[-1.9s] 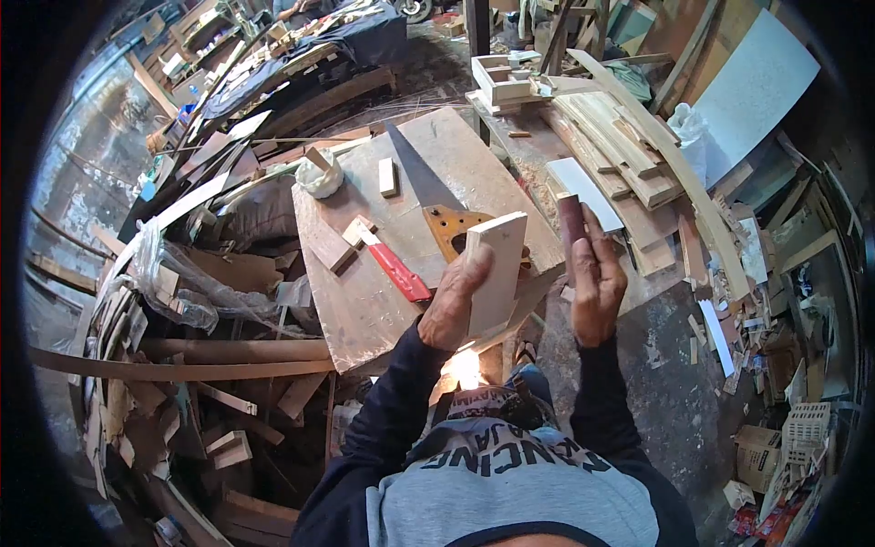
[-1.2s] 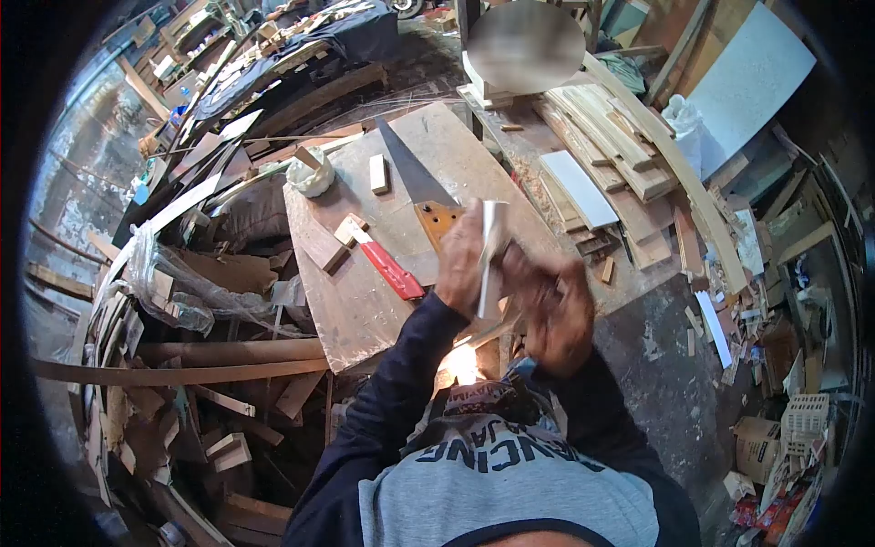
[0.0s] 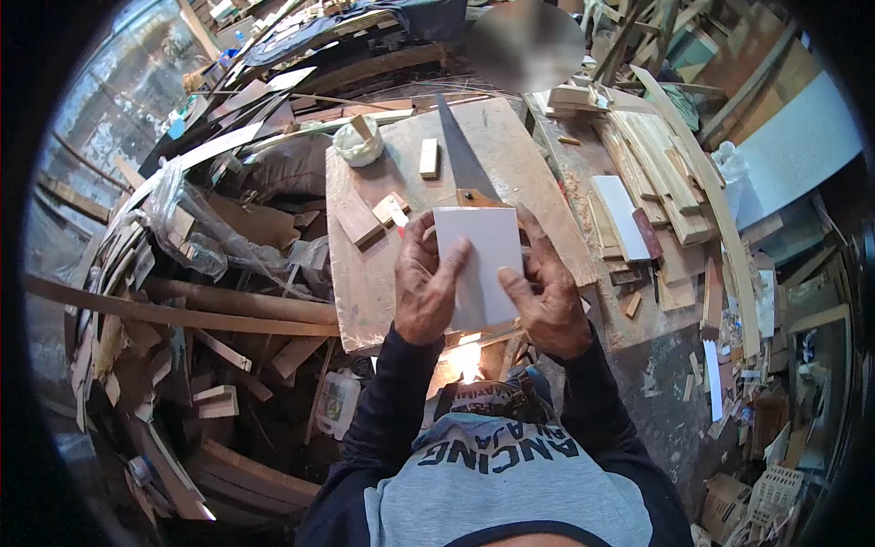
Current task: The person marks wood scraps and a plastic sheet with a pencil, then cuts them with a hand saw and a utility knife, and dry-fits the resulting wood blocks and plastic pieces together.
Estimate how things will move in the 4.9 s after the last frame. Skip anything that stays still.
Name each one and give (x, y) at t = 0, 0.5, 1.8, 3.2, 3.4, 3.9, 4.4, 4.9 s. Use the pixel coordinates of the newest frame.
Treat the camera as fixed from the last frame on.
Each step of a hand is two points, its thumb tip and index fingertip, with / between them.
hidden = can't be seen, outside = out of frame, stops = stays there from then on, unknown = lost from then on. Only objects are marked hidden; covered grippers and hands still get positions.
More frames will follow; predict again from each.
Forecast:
white-faced wooden board: (479, 267) (450, 281) (403, 235) (367, 248) (362, 251) (364, 248) (370, 245) (374, 244)
brown wood piece with holes: (357, 219) (357, 219) (354, 259) (333, 277) (332, 277) (331, 279) (333, 278) (348, 290)
left hand: (464, 237)/(452, 214) (422, 279)/(414, 246) (370, 292)/(347, 224) (362, 304)/(311, 229) (365, 302)/(309, 233) (363, 305)/(314, 229) (352, 295)/(338, 239) (356, 307)/(334, 234)
right hand: (510, 268)/(510, 223) (478, 303)/(488, 245) (436, 266)/(414, 208) (410, 265)/(369, 236) (410, 266)/(364, 239) (409, 268)/(363, 241) (408, 264)/(366, 233) (408, 263)/(369, 231)

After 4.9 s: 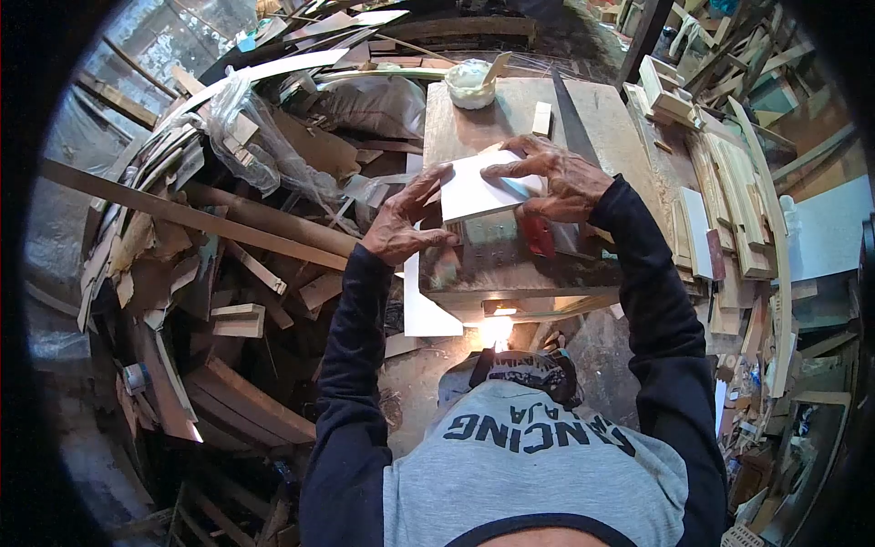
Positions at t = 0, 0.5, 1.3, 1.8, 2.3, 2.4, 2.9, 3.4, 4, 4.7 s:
white-faced wooden board: (489, 185) (488, 184) (487, 160) (513, 178) (522, 195) (524, 197) (525, 219) (527, 217) (533, 224) (538, 233)
brown wood piece with holes: (450, 224) (449, 224) (439, 207) (457, 200) (469, 188) (470, 188) (480, 182) (483, 182) (489, 186) (495, 191)
left hand: (455, 245)/(443, 165) (458, 241)/(422, 150) (448, 237)/(415, 153) (439, 230)/(451, 149) (469, 206)/(470, 146) (475, 204)/(473, 146) (434, 170)/(483, 141) (441, 175)/(480, 148) (466, 194)/(487, 162) (509, 221)/(499, 170)
right hand: (520, 214)/(487, 170) (519, 212)/(487, 169) (514, 197)/(491, 150) (543, 223)/(522, 168) (557, 246)/(533, 188) (561, 251)/(537, 189) (561, 268)/(538, 210) (562, 268)/(541, 207) (566, 273)/(546, 217) (574, 279)/(555, 228)

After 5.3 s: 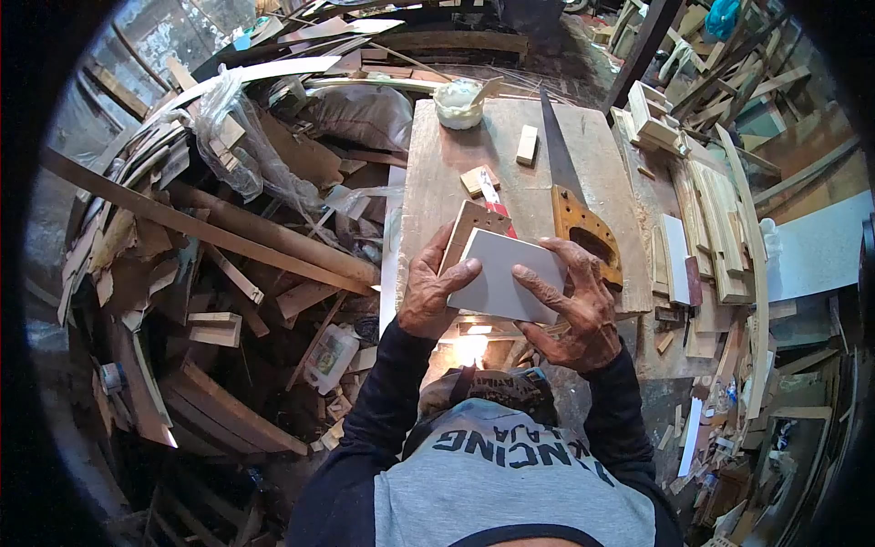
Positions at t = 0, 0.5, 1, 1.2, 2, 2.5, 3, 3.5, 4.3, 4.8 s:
white-faced wooden board: (506, 276) (526, 275) (511, 286) (512, 286) (513, 285) (512, 286) (511, 289) (508, 288) (510, 284) (510, 279)
left hand: (478, 265)/(473, 217) (411, 227)/(458, 216) (424, 232)/(470, 225) (428, 232)/(471, 227) (494, 281)/(481, 230) (492, 281)/(481, 233) (444, 246)/(478, 236) (448, 246)/(476, 234) (450, 246)/(482, 234) (457, 250)/(487, 244)
right hand: (535, 322)/(518, 270) (549, 323)/(545, 267) (534, 327)/(526, 278) (535, 328)/(529, 278) (533, 327)/(529, 278) (530, 327)/(526, 274) (528, 332)/(525, 274) (526, 328)/(523, 273) (529, 325)/(526, 268) (530, 321)/(527, 262)

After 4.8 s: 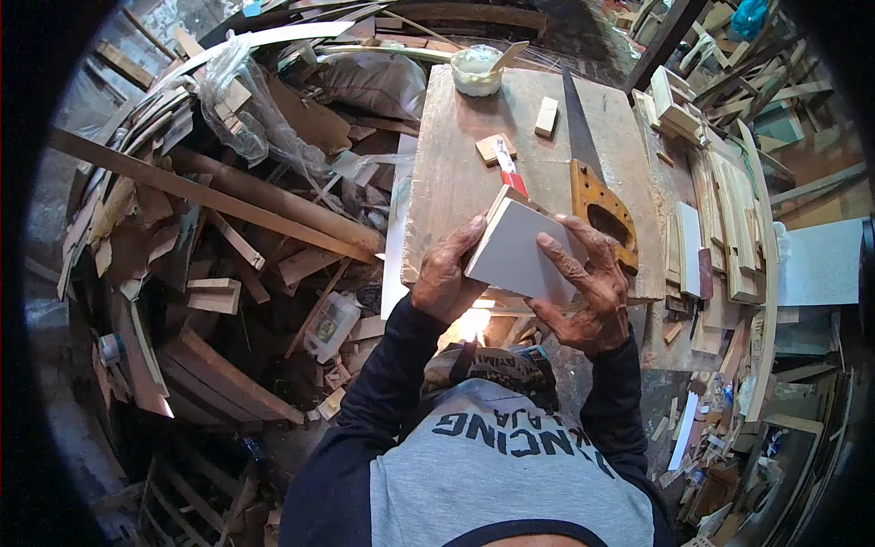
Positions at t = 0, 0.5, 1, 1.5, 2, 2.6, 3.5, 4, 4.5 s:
white-faced wooden board: (525, 253) (525, 248) (522, 246) (518, 243) (521, 248) (526, 250) (519, 276) (515, 278) (580, 293)
brown wood piece with holes: (502, 208) (496, 207) (495, 204) (493, 200) (496, 203) (501, 203) (526, 221) (521, 226) (592, 245)
left hand: (469, 219)/(502, 214) (470, 216)/(502, 216) (471, 210)/(504, 211) (465, 212)/(495, 205) (503, 253)/(504, 201) (507, 257)/(512, 205) (505, 248)/(509, 223) (500, 252)/(502, 222) (575, 265)/(569, 236)
right hand: (543, 299)/(545, 235) (542, 297)/(538, 235) (539, 293)/(534, 230) (534, 291)/(530, 232) (536, 290)/(530, 239) (540, 294)/(536, 244) (565, 257)/(572, 221) (709, 325)/(711, 325) (693, 326)/(702, 321)

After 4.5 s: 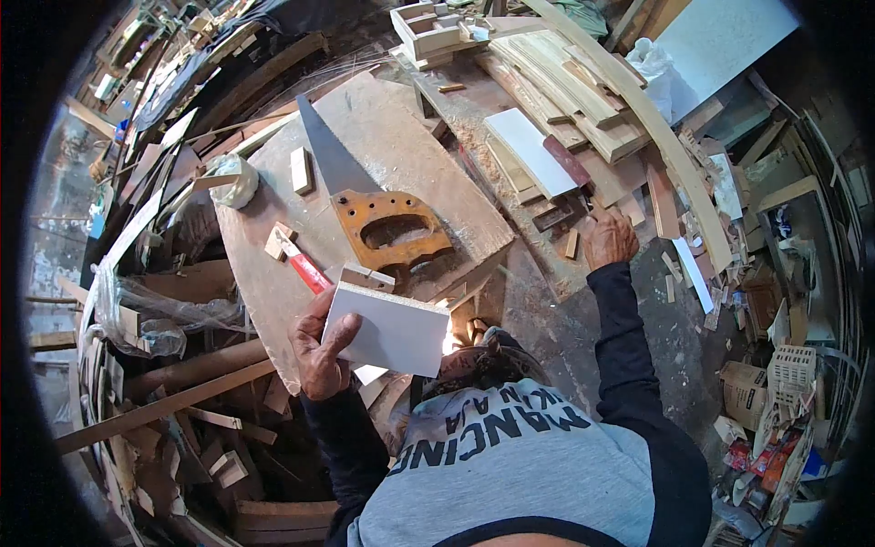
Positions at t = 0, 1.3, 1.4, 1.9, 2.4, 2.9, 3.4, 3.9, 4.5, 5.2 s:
white-faced wooden board: (386, 330) (424, 351) (415, 355) (396, 358) (379, 353) (384, 349) (373, 348) (383, 355) (365, 338) (411, 267)
brown wood piece with holes: (365, 280) (405, 302) (395, 306) (369, 309) (349, 308) (353, 303) (343, 301) (351, 307) (337, 295) (344, 293)
dark pencil: (589, 209) (470, 314) (458, 322) (430, 338) (442, 331) (415, 318) (432, 306) (339, 267) (437, 295) (475, 273)
left hand: (351, 321)/(347, 287) (404, 342)/(400, 311) (398, 346)/(393, 313) (368, 351)/(362, 320) (350, 346)/(342, 316) (358, 343)/(349, 313) (340, 340)/(334, 310) (355, 346)/(351, 318) (331, 334)/(328, 304) (301, 292)/(336, 269)
right hand: (591, 219)/(598, 206) (448, 313)/(438, 295) (432, 321)/(421, 309) (409, 334)/(394, 321) (414, 330)/(403, 325) (391, 320)/(377, 313) (403, 310)/(394, 303) (326, 301)/(342, 295) (414, 308)/(401, 291) (436, 314)/(449, 225)

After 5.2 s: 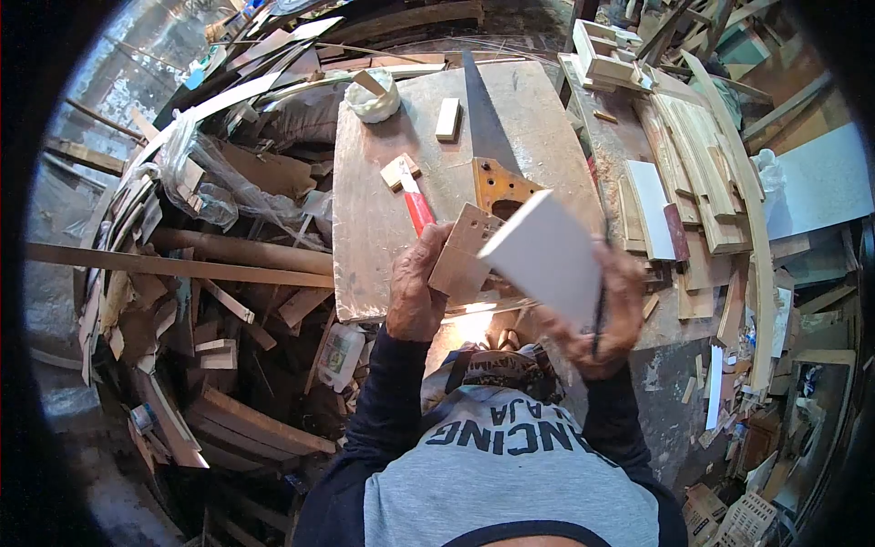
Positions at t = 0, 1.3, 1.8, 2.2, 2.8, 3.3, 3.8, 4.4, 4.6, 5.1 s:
white-faced wooden board: (543, 260) (667, 299) (667, 295) (680, 246) (651, 178) stops
brown wood piece with holes: (463, 252) (470, 265) (426, 267) (412, 268) (397, 271) (405, 262) (430, 247) (412, 255) (409, 258) (443, 285)
dark pencil: (602, 294) (685, 328) (682, 323) (698, 280) (678, 186) (680, 260) (655, 304) stops
left hand: (425, 230)/(463, 226) (451, 258)/(461, 234) (411, 264)/(421, 241) (396, 267)/(402, 246) (383, 269)/(388, 248) (389, 257)/(390, 237) (413, 239)/(419, 218) (397, 252)/(401, 228) (392, 255)/(396, 232) (424, 277)/(431, 253)
right hand: (550, 312)/(599, 242) (654, 317)/(692, 308) (654, 311)/(691, 300) (671, 263)/(708, 248) (656, 186)/(677, 171) (675, 288)/(669, 274) (659, 312)/(658, 306) (653, 310)/(672, 311) (667, 291)/(683, 285) (703, 302)/(723, 296)

